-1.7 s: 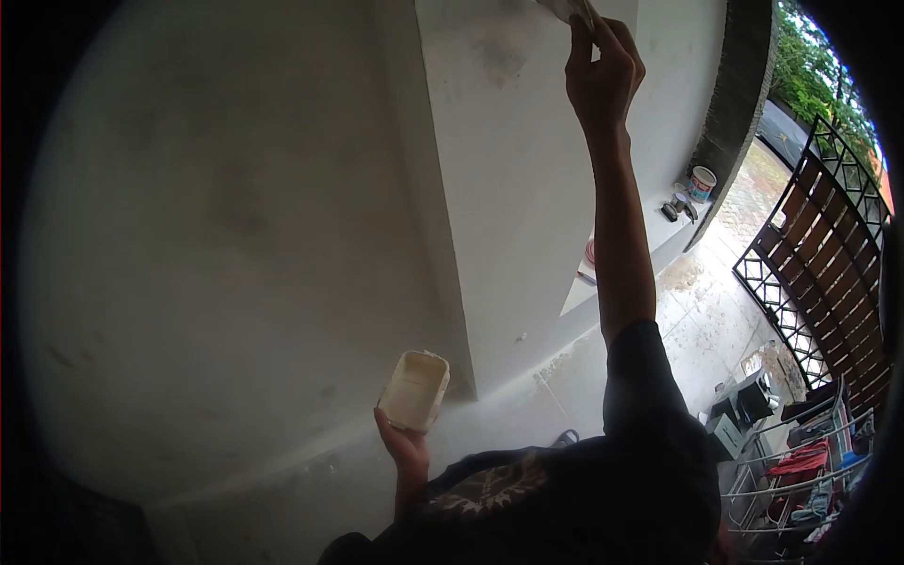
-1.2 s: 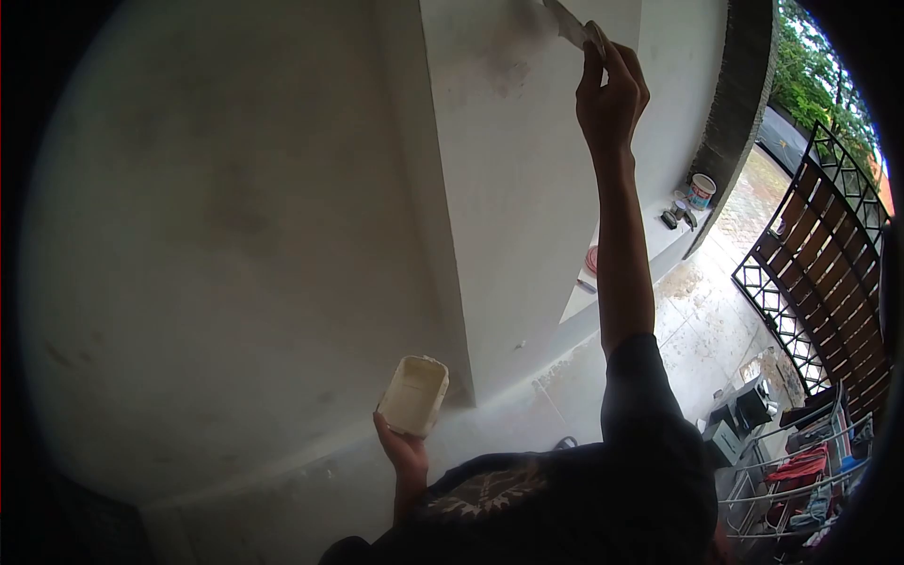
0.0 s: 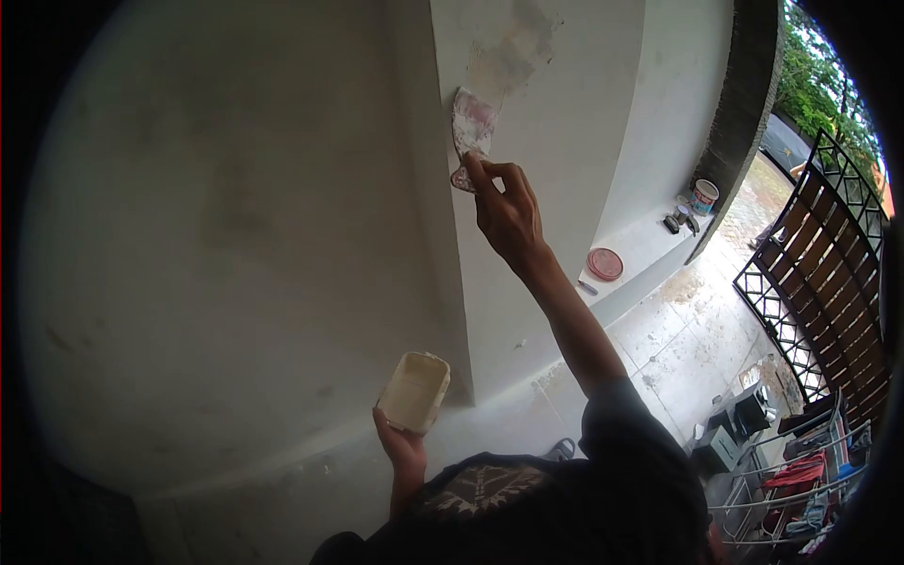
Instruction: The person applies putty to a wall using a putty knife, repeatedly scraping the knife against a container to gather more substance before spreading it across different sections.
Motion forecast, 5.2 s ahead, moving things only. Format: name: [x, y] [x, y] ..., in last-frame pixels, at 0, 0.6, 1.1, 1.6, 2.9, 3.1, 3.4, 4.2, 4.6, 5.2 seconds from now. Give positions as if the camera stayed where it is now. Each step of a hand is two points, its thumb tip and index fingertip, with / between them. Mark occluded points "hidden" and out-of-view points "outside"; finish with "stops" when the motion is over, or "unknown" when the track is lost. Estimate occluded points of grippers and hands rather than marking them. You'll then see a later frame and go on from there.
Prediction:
metal putty knife: [472, 133] [473, 119] [473, 107] [446, 68] [493, 20] [492, 27] [494, 40] [520, 30] [516, 104] [505, 107]
cream plastic putty container: hidden [414, 394] [412, 393] [413, 394] [413, 388] [417, 384] [423, 376] [426, 376] [410, 373] hidden
right hand: [483, 179]/[468, 151] [494, 152]/[489, 123] [500, 132]/[496, 101] [454, 114]/[437, 86] [526, 54]/[505, 34] [527, 65]/[507, 46] [531, 73]/[512, 56] [543, 69]/[532, 48] [551, 135]/[539, 111] [531, 148]/[521, 124]

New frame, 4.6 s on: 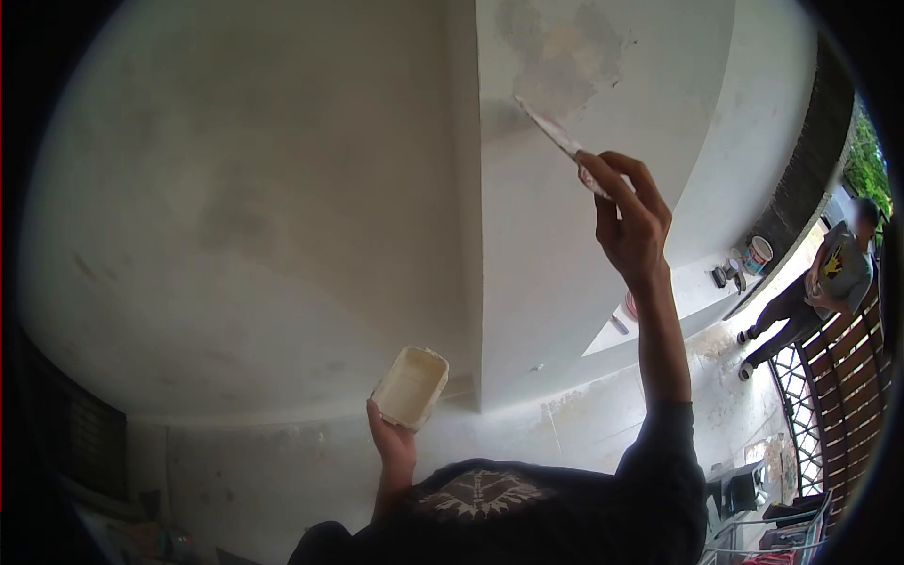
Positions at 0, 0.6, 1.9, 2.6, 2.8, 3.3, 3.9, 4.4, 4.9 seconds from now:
metal putty knife: [559, 138] [546, 140] outside outside outside outside [610, 28] [603, 64] [616, 178]
cream plastic putty container: [410, 387] hidden [472, 393] [475, 399] [473, 393] [489, 381] [488, 380] [459, 378] [490, 344]
right hand: [597, 181]/[584, 153] [570, 193]/[561, 164] outside outside outside outside [656, 22]/[639, 27] [651, 68]/[634, 70] [669, 207]/[648, 198]

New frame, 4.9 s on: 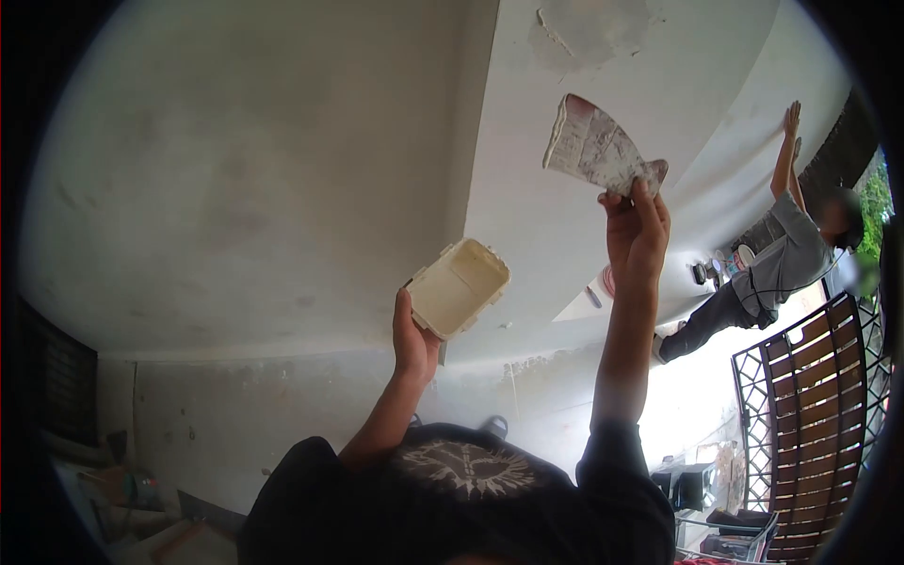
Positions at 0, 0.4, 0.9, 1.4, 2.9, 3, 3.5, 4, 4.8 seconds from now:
metal putty knife: [600, 150] [474, 298] [433, 334] [425, 328] [621, 200] [633, 173] [613, 109] [597, 69] [546, 108]
cream plastic putty container: [458, 288] [425, 309] [410, 306] [407, 298] [387, 303] [376, 307] [340, 310] [331, 313] [324, 317]
left hand: [399, 291]/[426, 275] [375, 311]/[396, 297] [363, 316]/[381, 300] [363, 312]/[379, 296] [339, 311]/[364, 301] [329, 316]/[353, 304] [295, 326]/[314, 309] [290, 331]/[307, 312] [282, 335]/[301, 315]
right hand: [646, 185]/[627, 174] [501, 325]/[496, 315] [468, 365]/[442, 347] [459, 356]/[435, 341] [644, 246]/[635, 234] [650, 218]/[645, 208] [631, 148]/[624, 140] [618, 110]/[605, 97] [551, 162]/[551, 132]

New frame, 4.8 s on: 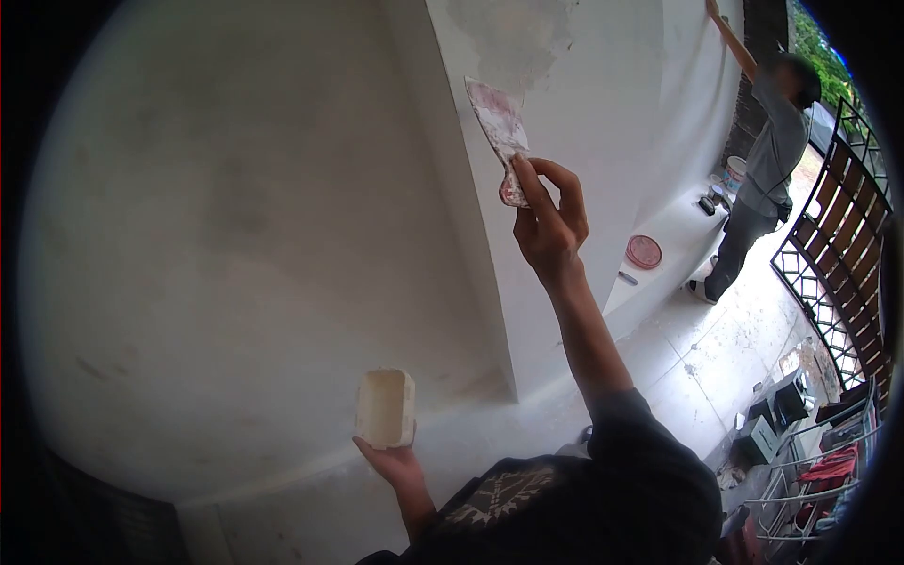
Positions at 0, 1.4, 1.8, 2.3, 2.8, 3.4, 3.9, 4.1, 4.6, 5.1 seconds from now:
metal putty knife: [503, 134] [517, 139] [512, 151] [537, 137] [532, 133] [562, 95] [556, 68] [594, 0] [542, 34] [538, 55]
cream plastic putty container: [384, 408] [390, 411] [412, 418] [442, 426] [474, 433] [480, 423] [477, 418] [476, 417] [476, 415] [477, 423]
right hand: [531, 182]/[519, 155] [554, 174]/[536, 156] [541, 193]/[530, 173] [564, 174]/[555, 152] [557, 171]/[547, 150] [580, 135]/[575, 111] [569, 104]/[569, 81] [597, 32]/[600, 2] [551, 80]/[541, 53] [549, 102]/[542, 78]

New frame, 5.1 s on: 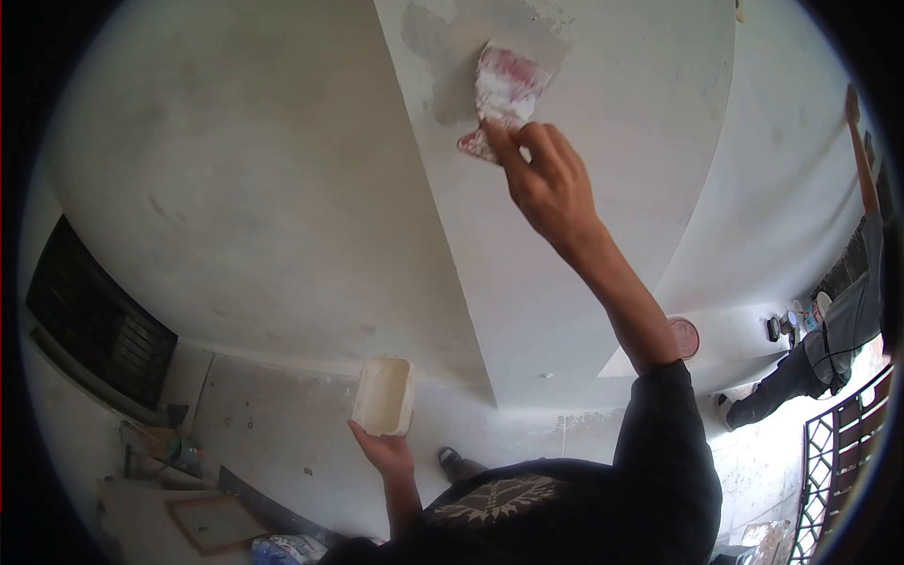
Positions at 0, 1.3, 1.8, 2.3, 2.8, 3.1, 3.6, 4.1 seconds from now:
metal putty knife: [504, 95] [547, 37] [597, 29] [520, 49] [508, 68] [496, 93] [536, 69] [585, 40]
right hand: [511, 149]/[493, 122] [587, 30]/[592, 43] [638, 34]/[631, 41] [549, 91]/[536, 64] [521, 121]/[500, 96] [516, 145]/[500, 114] [571, 90]/[568, 82] [628, 52]/[619, 55]

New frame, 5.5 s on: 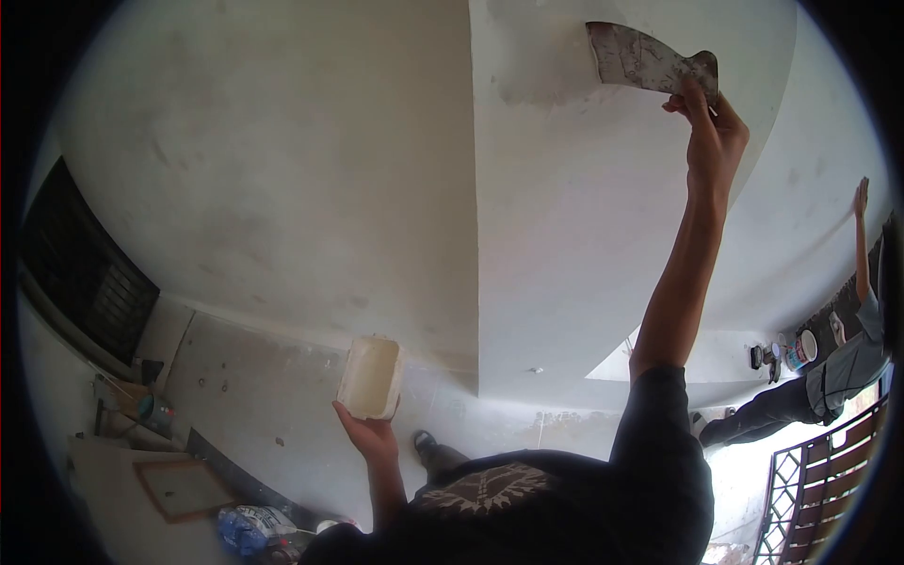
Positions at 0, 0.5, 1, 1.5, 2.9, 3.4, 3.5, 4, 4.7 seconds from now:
metal putty knife: [647, 62] [598, 69] [510, 107] [512, 100] [506, 92] [564, 36] [586, 30] [617, 72] [565, 47]
cream plastic putty container: hidden [362, 369] [342, 324] [350, 311] [354, 315] [356, 312] [355, 311] hidden hidden
right hand: [686, 77]/[675, 82] [638, 89]/[626, 90] [532, 159]/[511, 136] [533, 151]/[512, 124] [524, 142]/[502, 116] [604, 48]/[599, 51] [630, 41]/[621, 45] [649, 105]/[639, 98] [599, 66]/[591, 67]

